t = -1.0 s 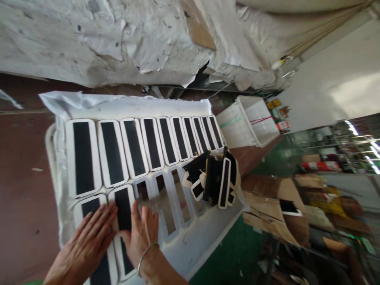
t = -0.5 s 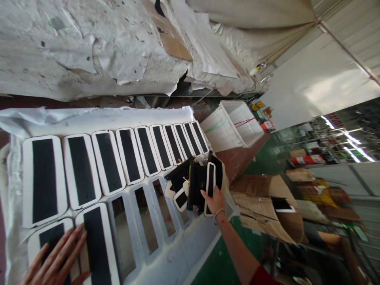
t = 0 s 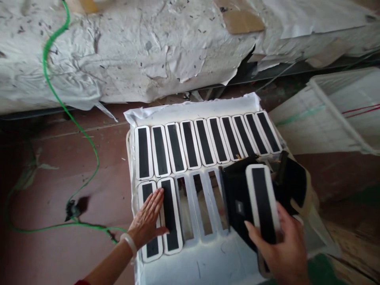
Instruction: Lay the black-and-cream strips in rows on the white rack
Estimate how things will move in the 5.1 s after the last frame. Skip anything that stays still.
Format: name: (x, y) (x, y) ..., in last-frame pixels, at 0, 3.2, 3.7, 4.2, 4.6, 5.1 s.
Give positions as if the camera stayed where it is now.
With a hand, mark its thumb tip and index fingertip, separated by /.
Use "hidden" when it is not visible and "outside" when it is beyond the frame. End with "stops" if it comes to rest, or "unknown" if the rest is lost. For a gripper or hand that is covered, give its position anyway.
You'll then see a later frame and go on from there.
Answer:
black-and-cream strip: (294, 184) (296, 181) (328, 182) (234, 207) (223, 216) (207, 201)

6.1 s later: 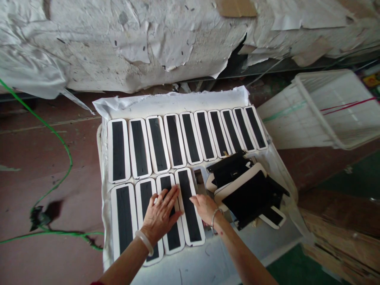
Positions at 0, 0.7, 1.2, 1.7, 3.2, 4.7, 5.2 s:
black-and-cream strip: (245, 196) (245, 196) (241, 197) (264, 213) (209, 207) stops
black-and-cream strip: hidden hidden hidden (271, 197) (271, 197) (275, 219) (296, 239)
black-and-cream strip: hidden hidden hidden (233, 197) hidden (231, 204) (250, 215)
left hand: (181, 209)/(179, 190) (184, 211)/(182, 189) (188, 212)/(186, 189) (188, 211)/(189, 190) (192, 208)/(196, 196) (200, 203)/(202, 188) (199, 204)/(202, 188)
right hand: (192, 197)/(193, 205) (192, 200)/(195, 206) (257, 184)/(241, 174) (287, 217)/(288, 214) (217, 194)/(211, 188) (249, 197)/(235, 167) (288, 211)/(274, 193)

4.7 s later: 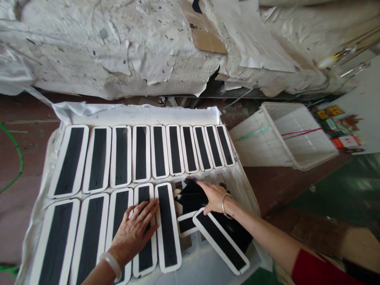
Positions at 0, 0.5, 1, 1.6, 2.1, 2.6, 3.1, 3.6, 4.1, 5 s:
black-and-cream strip: (221, 241) (223, 266) (91, 181) (111, 154) (111, 154) (111, 154) (111, 154) (106, 155) (188, 167) (189, 212)
black-and-cream strip: (188, 224) (196, 238) (123, 127) (133, 145) stops
left hand: (154, 224)/(159, 206) (152, 224)/(157, 206) (154, 231)/(156, 208) (154, 230)/(156, 205) (156, 229)/(158, 204) (155, 228)/(158, 204) (154, 231)/(157, 205) (152, 232)/(153, 204) (161, 228)/(159, 202) (165, 216)/(173, 201)
right hand: (206, 216)/(198, 183) (227, 233)/(220, 213) (140, 145)/(145, 147) (170, 216)/(176, 220) (169, 219)/(176, 222) (169, 218)/(175, 222) (137, 172)/(131, 171) (118, 159)/(108, 146) (186, 183)/(200, 163) (186, 219)/(198, 209)

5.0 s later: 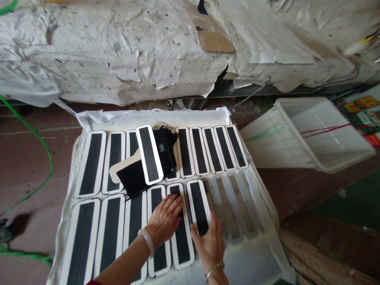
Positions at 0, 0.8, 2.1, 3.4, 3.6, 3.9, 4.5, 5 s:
black-and-cream strip: (150, 154) (150, 154) (145, 153) (239, 174) (243, 198) (222, 206) (222, 209) (216, 206)
left hand: (177, 218)/(185, 204) (176, 218)/(186, 205) (184, 223)/(189, 204) (190, 223)/(189, 200) (192, 220)/(191, 200) (194, 223)/(202, 207) (200, 210)/(210, 200) (202, 207)/(210, 195)
right hand: (198, 222)/(210, 212) (197, 218)/(203, 210) (142, 155)/(133, 144) (239, 187)/(248, 169) (241, 208)/(255, 196) (225, 221)/(234, 206) (214, 213)/(227, 202) (212, 209)/(225, 200)

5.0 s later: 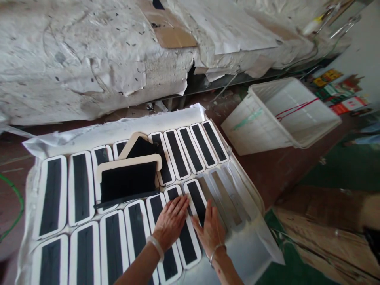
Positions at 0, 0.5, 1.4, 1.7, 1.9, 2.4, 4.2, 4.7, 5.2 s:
black-and-cream strip: (129, 179) (129, 179) (129, 179) (129, 179) (129, 179) (129, 179) hidden hidden (231, 213)
right hand: (195, 214)/(208, 200) (193, 213)/(205, 199) (200, 216)/(206, 204) (200, 219)/(203, 206) (199, 223)/(201, 208) (186, 254)/(179, 234) unknown

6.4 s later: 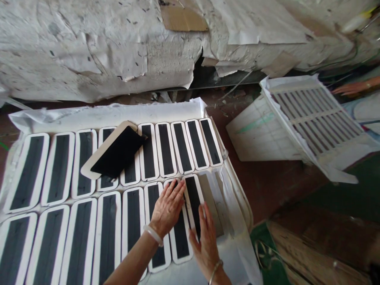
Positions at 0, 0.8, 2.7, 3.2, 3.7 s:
black-and-cream strip: (197, 212) (196, 210) hidden (220, 210) (220, 210)
black-and-cream strip: (115, 151) (115, 151) (180, 218) (216, 220) (247, 222)
left hand: (181, 199)/(187, 185) (184, 200)/(189, 186) (114, 207)/(118, 204) unknown
right hand: (194, 228)/(201, 208) (193, 225)/(199, 207) (185, 250)/(174, 243) unknown

